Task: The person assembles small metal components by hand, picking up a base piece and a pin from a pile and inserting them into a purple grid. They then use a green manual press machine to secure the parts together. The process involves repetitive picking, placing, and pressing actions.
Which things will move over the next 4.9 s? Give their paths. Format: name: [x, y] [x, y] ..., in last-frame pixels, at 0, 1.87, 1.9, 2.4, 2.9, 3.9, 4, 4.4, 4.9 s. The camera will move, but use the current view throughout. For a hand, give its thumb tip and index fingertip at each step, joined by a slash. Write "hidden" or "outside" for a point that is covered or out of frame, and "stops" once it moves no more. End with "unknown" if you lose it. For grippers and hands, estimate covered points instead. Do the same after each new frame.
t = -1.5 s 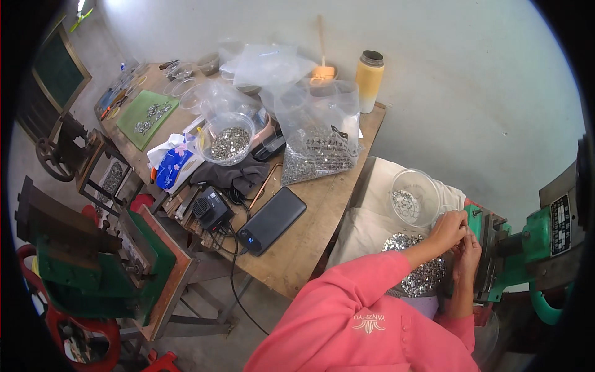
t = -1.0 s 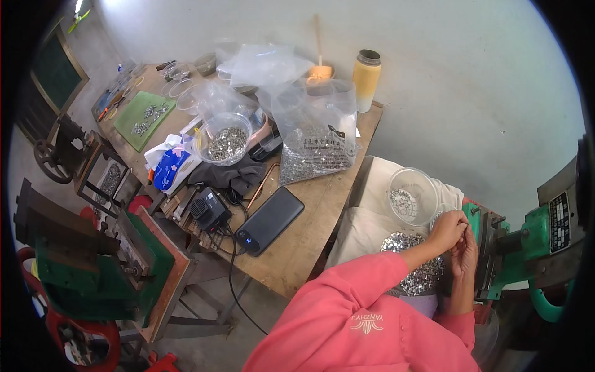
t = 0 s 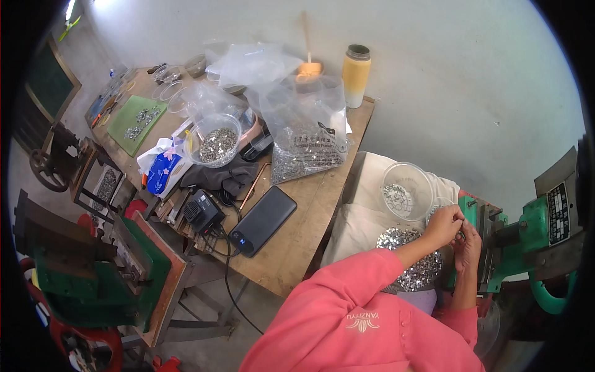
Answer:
left hand: [461, 221]/[459, 220] [360, 276]/[365, 267] [359, 278]/[363, 268] [352, 291]/[353, 279] [355, 292]/[357, 282] stops
right hand: [465, 220]/[460, 220] [422, 262]/[424, 261] [417, 266]/[419, 265] [379, 278]/[385, 275] [378, 277]/[380, 273] [369, 282]/[372, 279] stops

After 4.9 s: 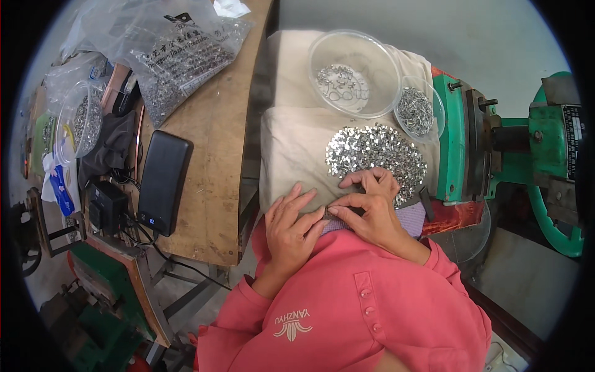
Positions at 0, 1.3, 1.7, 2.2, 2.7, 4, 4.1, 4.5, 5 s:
right hand: [333, 213]/[336, 205] [341, 214]/[345, 205] [344, 214]/[348, 205] [352, 215]/[354, 207] [354, 215]/[359, 207] [367, 216]/[370, 208] [368, 216]/[371, 208] [372, 216]/[374, 208] [372, 215]/[376, 209]

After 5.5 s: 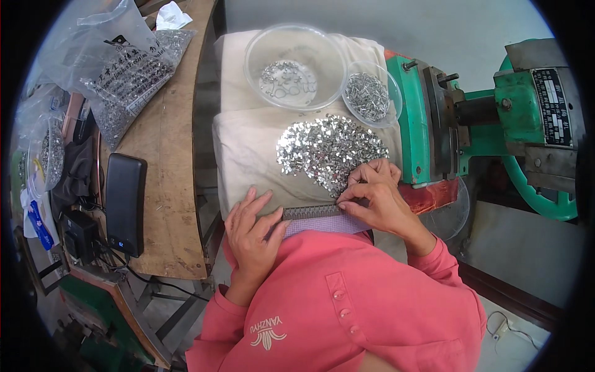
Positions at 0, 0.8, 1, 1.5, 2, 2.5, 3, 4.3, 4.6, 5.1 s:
slotted metal jig bar: [311, 212] [309, 213] [298, 215] [304, 214] [306, 212] [301, 215] stops
flat metal cover strip: [393, 191] [393, 191] [393, 191] [393, 191] [393, 193] [393, 195] [391, 196] [368, 199] [360, 200] [320, 213]
right hand: [345, 209]/[345, 202] [326, 174]/[327, 166] [296, 209]/[297, 199] [308, 193]/[311, 187] [384, 114]/[387, 110] [393, 209]/[401, 197] [395, 214]/[403, 200] [373, 213]/[378, 196] [367, 215]/[372, 197] [344, 220]/[343, 207]

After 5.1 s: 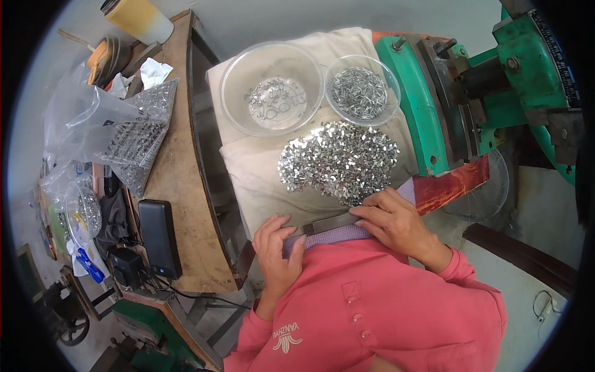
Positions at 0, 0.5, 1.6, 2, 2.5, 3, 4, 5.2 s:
slotted metal jig bar: [321, 228] [321, 230] [327, 226] [386, 197] [469, 155] [462, 164] [449, 130] [435, 110]
flat metal cover strip: [332, 223] [323, 226] [326, 223] [390, 194] [471, 157] [463, 167] [452, 129] [437, 110]
left hand: [301, 238]/[294, 232] [305, 233]/[297, 235] [305, 233]/[302, 221] [348, 196]/[359, 183] [452, 120]/[460, 119] [441, 147]/[460, 144] [425, 152]/[454, 120] [436, 131]/[432, 80]
right hand: [362, 225]/[357, 212] [351, 231]/[343, 218] [352, 223]/[348, 214] [407, 211]/[416, 199] [461, 174]/[470, 170] [452, 181]/[460, 176] [450, 113]/[444, 109] unknown

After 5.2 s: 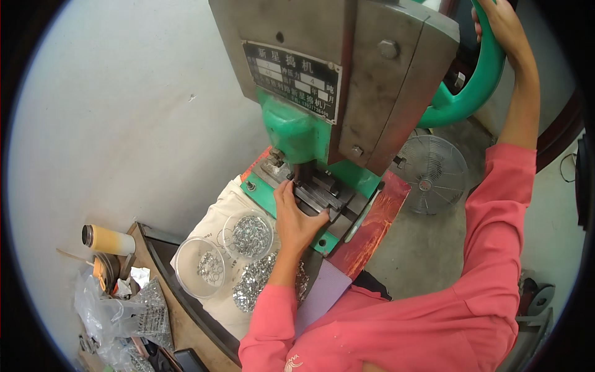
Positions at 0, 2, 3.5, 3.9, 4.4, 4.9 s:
slotted metal jig bar: [311, 198] [315, 191] [334, 197] [334, 197] [341, 194] [376, 247]
flat metal cover strip: [312, 196] [316, 189] [335, 194] [335, 194] [341, 192] [375, 245]
green press handwheel: [460, 74] [472, 43] [456, 105] stops
left hand: [324, 211]/[292, 181] [318, 196]/[286, 167] [346, 216]/[306, 181] [345, 216]/[304, 180] [338, 223]/[305, 191] [346, 241]/[348, 237]
right hand: outside [487, 55]/[482, 56] [354, 170]/[350, 169] [356, 167]/[350, 164] [355, 207]/[362, 206] [390, 258]/[388, 252]

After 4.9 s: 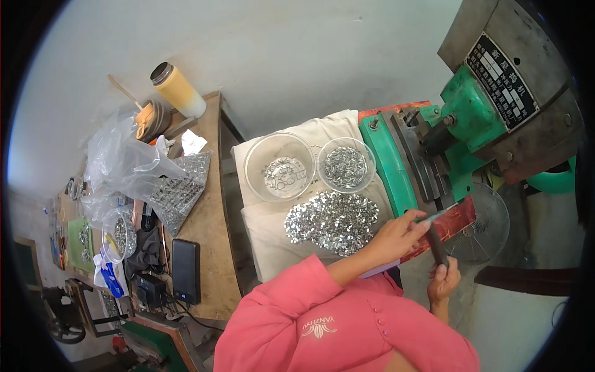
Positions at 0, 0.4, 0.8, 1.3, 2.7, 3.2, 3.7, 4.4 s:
slotted metal jig bar: [436, 246] [353, 184] [286, 157] [318, 242] [331, 272] [321, 273] stops
flat metal cover strip: [436, 244] [353, 181] [286, 152] [383, 246] [394, 244] stops
left hand: [424, 224]/[422, 223] [334, 177]/[343, 173] [272, 168]/[275, 150] [297, 255]/[306, 242] [316, 284]/[315, 272] [308, 280]/[308, 269] stops
right hand: [440, 262]/[437, 257] [372, 188]/[364, 178] [309, 157]/[312, 142] [404, 234]/[403, 235] [403, 239]/[411, 234] [399, 237]/[404, 235] stops

